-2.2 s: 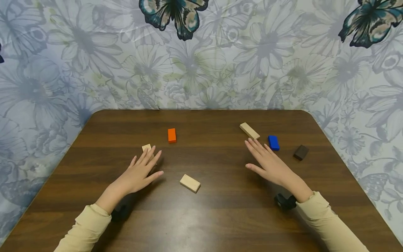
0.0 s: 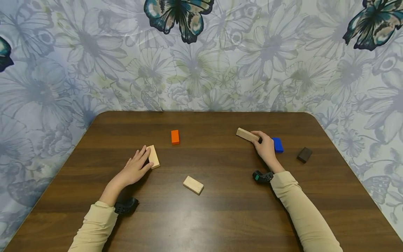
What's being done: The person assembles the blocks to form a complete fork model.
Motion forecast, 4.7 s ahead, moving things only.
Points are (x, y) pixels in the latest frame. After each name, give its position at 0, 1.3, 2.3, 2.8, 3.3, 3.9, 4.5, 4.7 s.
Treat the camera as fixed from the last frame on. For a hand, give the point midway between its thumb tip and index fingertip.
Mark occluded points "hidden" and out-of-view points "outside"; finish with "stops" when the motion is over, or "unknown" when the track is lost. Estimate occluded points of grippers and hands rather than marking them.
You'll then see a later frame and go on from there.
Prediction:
long light wooden block: (248, 136) (218, 155) stops
long light wooden block: (153, 157) (153, 157) (153, 157) (154, 157) (155, 156) (157, 174) (156, 171) (155, 169)
right hand: (247, 135) (210, 143) (215, 155) (214, 163) unknown

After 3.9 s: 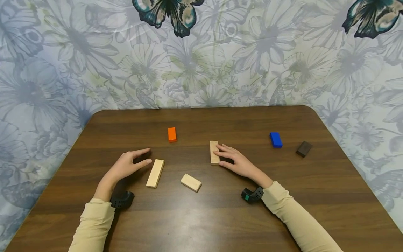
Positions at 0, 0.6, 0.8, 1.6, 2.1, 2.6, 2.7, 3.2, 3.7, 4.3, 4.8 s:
long light wooden block: (155, 173) (154, 171) (152, 168) (153, 158) (185, 140) (210, 133) (212, 136) (214, 138) stops
left hand: (146, 156) (153, 168) (151, 168) (147, 159) (177, 142) (202, 133) (204, 135) (205, 138) (204, 139) (204, 139) (193, 135)
right hand: (212, 157) (212, 158) (212, 158) (212, 157) (211, 157) (212, 157) (212, 157) (211, 157) (212, 156) (209, 147) (208, 146)

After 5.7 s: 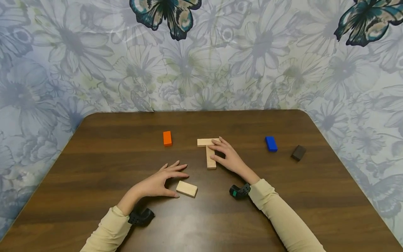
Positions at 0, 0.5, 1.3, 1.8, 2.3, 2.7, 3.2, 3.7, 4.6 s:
short light wooden block: (186, 189) (186, 185) (192, 178) (210, 179) (211, 182) (211, 181) (212, 178) stops
left hand: (179, 186) (177, 183) (187, 170) (204, 171) (204, 173) (208, 187) (209, 182) (209, 182) (208, 157)

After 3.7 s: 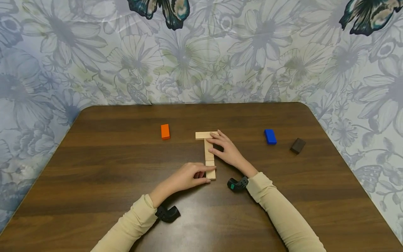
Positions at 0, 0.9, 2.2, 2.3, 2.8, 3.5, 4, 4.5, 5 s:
blue block: (270, 137) (270, 137) (267, 136) (266, 136) (253, 129) (230, 122) (224, 123) (221, 125) (220, 127)
left hand: (208, 174) (207, 150) unknown
right hand: (203, 144) (212, 135) (262, 136) (261, 134) (247, 127) (228, 119) (222, 118) (219, 119) (218, 121)

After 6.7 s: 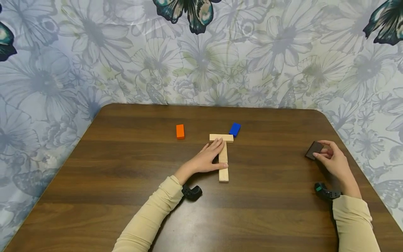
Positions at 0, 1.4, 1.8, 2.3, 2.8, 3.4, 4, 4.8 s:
dark brown block: (314, 150) (220, 123) (220, 125) stops
right hand: (311, 148) (215, 119) (213, 121) (214, 125) (218, 121) (221, 147) stops

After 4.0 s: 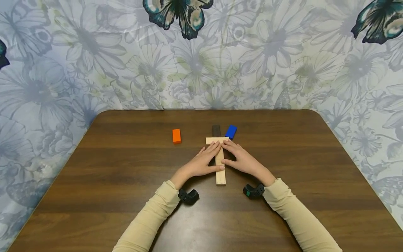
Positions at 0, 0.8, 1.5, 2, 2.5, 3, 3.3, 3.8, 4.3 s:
orange block: (176, 136) (176, 136) (177, 135) (177, 134) (179, 132) (192, 125) (199, 125) (203, 130) (203, 131)
left hand: (217, 154) (170, 128) (171, 132) (173, 132) (173, 128) (184, 122) (193, 122) (195, 125) (197, 127)

